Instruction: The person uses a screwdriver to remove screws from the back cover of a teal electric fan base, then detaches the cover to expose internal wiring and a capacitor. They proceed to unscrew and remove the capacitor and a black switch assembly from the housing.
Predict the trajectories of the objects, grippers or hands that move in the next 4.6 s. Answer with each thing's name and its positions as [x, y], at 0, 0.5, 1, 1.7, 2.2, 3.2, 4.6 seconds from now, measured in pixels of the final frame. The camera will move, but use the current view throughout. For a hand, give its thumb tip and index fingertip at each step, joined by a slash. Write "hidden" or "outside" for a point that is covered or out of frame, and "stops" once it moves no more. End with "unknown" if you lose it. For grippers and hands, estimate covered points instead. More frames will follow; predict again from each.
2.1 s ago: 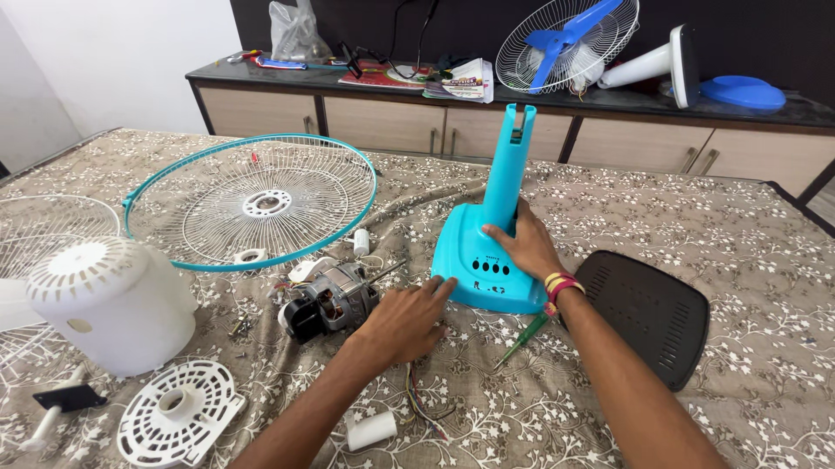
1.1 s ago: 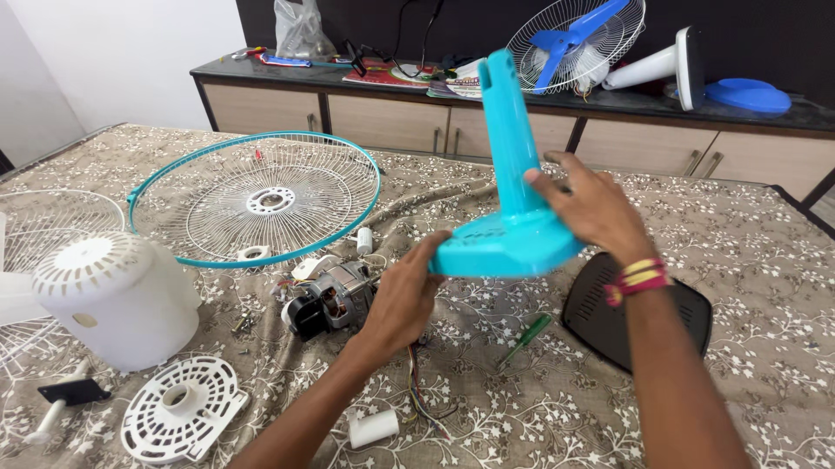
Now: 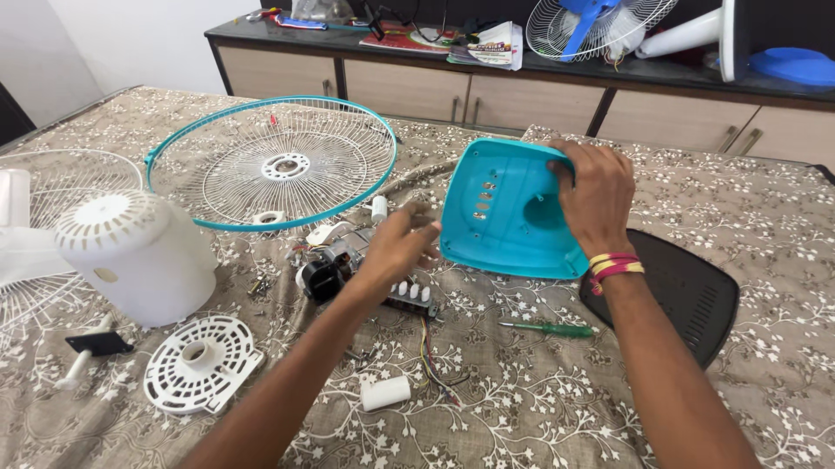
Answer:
black switch assembly with white buttons: [410, 301] [406, 303] [430, 298] [419, 257] [414, 259] [424, 262] [454, 327]
left hand: [437, 225]/[430, 211] [401, 285]/[424, 270] [428, 308]/[436, 284] [412, 231]/[439, 233] [406, 219]/[437, 240] [416, 229]/[435, 231] [467, 295]/[456, 295]
right hand: [551, 165]/[553, 148] [517, 181]/[508, 156] [483, 304]/[476, 294] [475, 313]/[474, 302] [474, 314]/[474, 302] [475, 314]/[475, 304] [478, 316]/[481, 299]

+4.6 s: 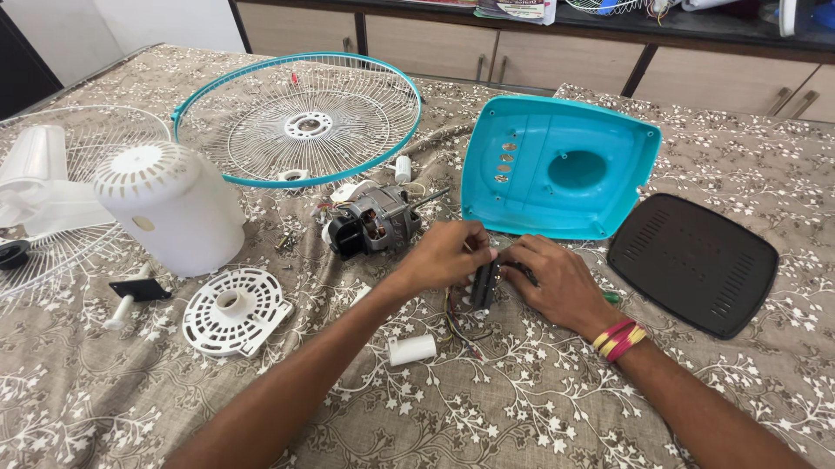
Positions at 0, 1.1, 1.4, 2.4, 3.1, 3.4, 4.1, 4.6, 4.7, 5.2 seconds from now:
black switch assembly with white buttons: [480, 283] [481, 237] [482, 236] [485, 245] [481, 237] [489, 238] [504, 252] [513, 221] [524, 206] [512, 165]
left hand: [493, 253]/[481, 254] [470, 210]/[468, 200] [471, 213]/[467, 201] [476, 219]/[482, 213] [474, 212]/[478, 198] [479, 224]/[485, 202] [495, 257]/[499, 231] [498, 221]/[493, 215] [493, 211]/[488, 205] [497, 181]/[469, 136]
right hand: [504, 274]/[508, 258] [512, 249]/[508, 230] [486, 266]/[504, 220] [487, 271]/[493, 246] [488, 280]/[494, 248] [492, 265]/[497, 246] [523, 250]/[524, 244] [515, 240]/[524, 233] [523, 225]/[532, 219] [514, 180]/[527, 173]

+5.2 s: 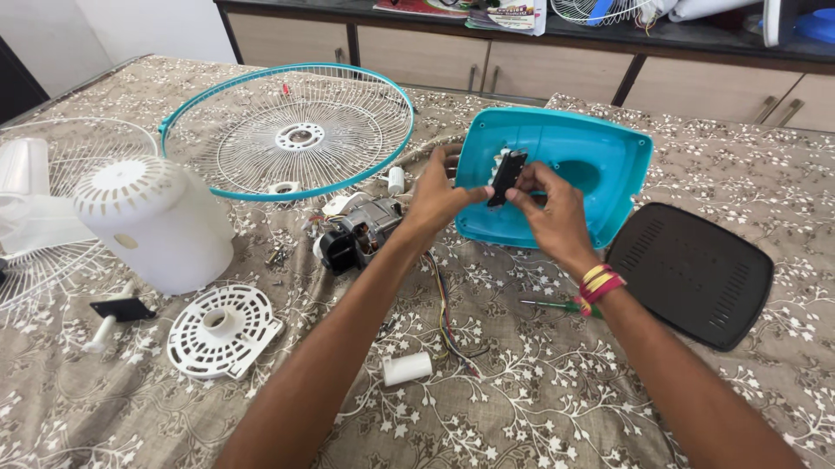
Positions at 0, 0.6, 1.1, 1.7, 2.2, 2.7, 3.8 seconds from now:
left hand: [491, 194]/[462, 149] [495, 217]/[473, 162] [496, 221]/[483, 163] [506, 204]/[487, 168] [503, 200]/[487, 164] [503, 195]/[486, 167] [499, 191]/[478, 172]

